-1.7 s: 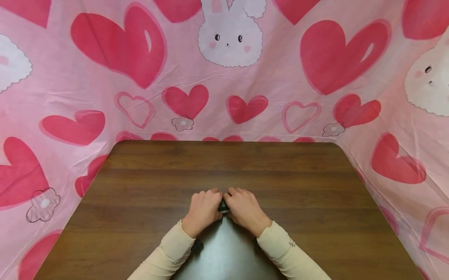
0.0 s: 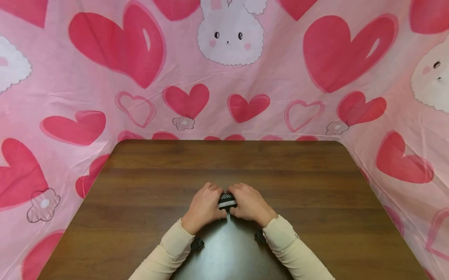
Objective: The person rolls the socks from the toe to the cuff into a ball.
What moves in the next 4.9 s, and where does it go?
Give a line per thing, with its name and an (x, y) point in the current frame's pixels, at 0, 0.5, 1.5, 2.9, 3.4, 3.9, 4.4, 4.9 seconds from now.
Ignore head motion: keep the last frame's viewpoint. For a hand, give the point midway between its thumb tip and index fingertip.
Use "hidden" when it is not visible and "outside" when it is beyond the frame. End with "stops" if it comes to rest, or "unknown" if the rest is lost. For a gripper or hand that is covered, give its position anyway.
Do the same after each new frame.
black and gray patterned sock bundle: (227, 201) (228, 201) (228, 199) (229, 196) (231, 191) (229, 187) (224, 186) (222, 186)
left hand: (222, 207) (224, 207) (225, 206) (231, 204) (226, 192) (222, 187) (217, 183) (220, 186)
right hand: (230, 204) (231, 205) (230, 201) (226, 187) (229, 181) stops

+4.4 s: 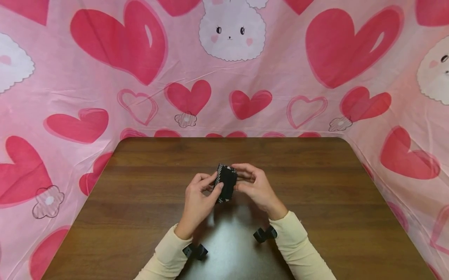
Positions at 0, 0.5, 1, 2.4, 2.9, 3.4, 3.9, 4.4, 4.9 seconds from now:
right hand: (233, 177) (232, 178) (230, 177) (228, 176) (230, 174) (230, 173) (232, 172) (225, 175) (229, 170)

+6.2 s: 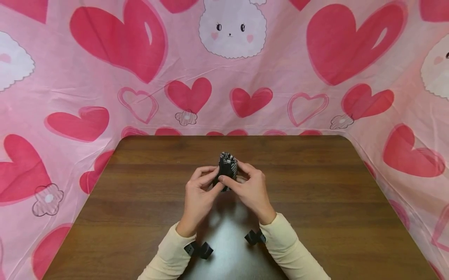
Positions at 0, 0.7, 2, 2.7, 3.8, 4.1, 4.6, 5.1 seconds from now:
black and gray patterned sock bundle: (227, 171) (225, 174) (224, 173) (225, 174) (223, 188) (220, 187) (228, 179) (232, 174)
right hand: (225, 168) (226, 169) (226, 173) (230, 174) (227, 187) (223, 186) (229, 178) (236, 178)

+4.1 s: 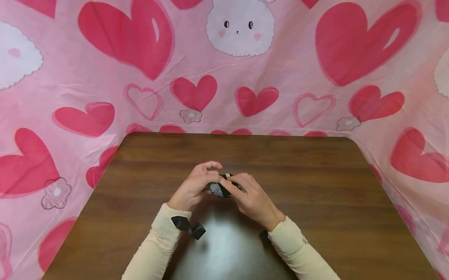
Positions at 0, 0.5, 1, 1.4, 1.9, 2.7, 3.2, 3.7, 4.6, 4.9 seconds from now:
black and gray patterned sock bundle: (224, 187) (232, 179) (236, 174) (236, 174) (238, 174) (244, 169) (246, 168) (247, 166) (254, 163) (255, 163)
left hand: (222, 175) (220, 169) (222, 175) (223, 175) (217, 175) (221, 176) (220, 177) (222, 174) (230, 173) (233, 179)
right hand: (227, 185) (233, 178) (241, 177) (241, 178) (242, 173) (252, 166) (255, 164) (260, 161) (266, 157) (267, 158)

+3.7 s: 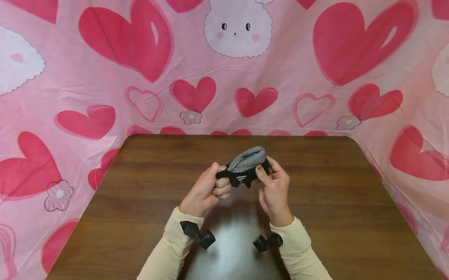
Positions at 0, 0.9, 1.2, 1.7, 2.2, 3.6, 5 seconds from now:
black and gray patterned sock bundle: (246, 166) (253, 163) (253, 163) (257, 159) (243, 164) (239, 183) (237, 181)
left hand: (221, 175) (229, 174) (232, 179) (234, 186) (238, 182) (240, 173) (235, 176)
right hand: (258, 161) (265, 157) (265, 157) (268, 153) (250, 159) (246, 172) (254, 159)

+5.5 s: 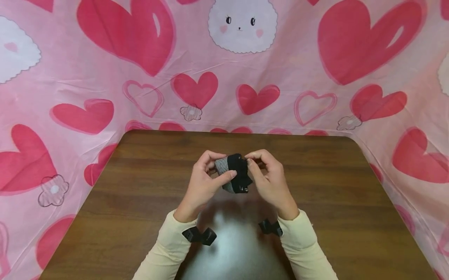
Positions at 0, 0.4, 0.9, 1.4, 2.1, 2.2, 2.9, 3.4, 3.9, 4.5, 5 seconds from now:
black and gray patterned sock bundle: (234, 173) (227, 163) (229, 168) (226, 165) (222, 170) (222, 170) (220, 173) (225, 176) (229, 173) (233, 173) (235, 173)
left hand: (229, 165) (225, 159) (226, 163) (228, 163) (223, 164) (223, 163) (220, 167) (227, 172) (230, 167) (225, 167) (226, 168)
right hand: (246, 162) (235, 173) (231, 187) (239, 181) (244, 183) (246, 184) (249, 187) (247, 186) (243, 183) (242, 169) (243, 170)

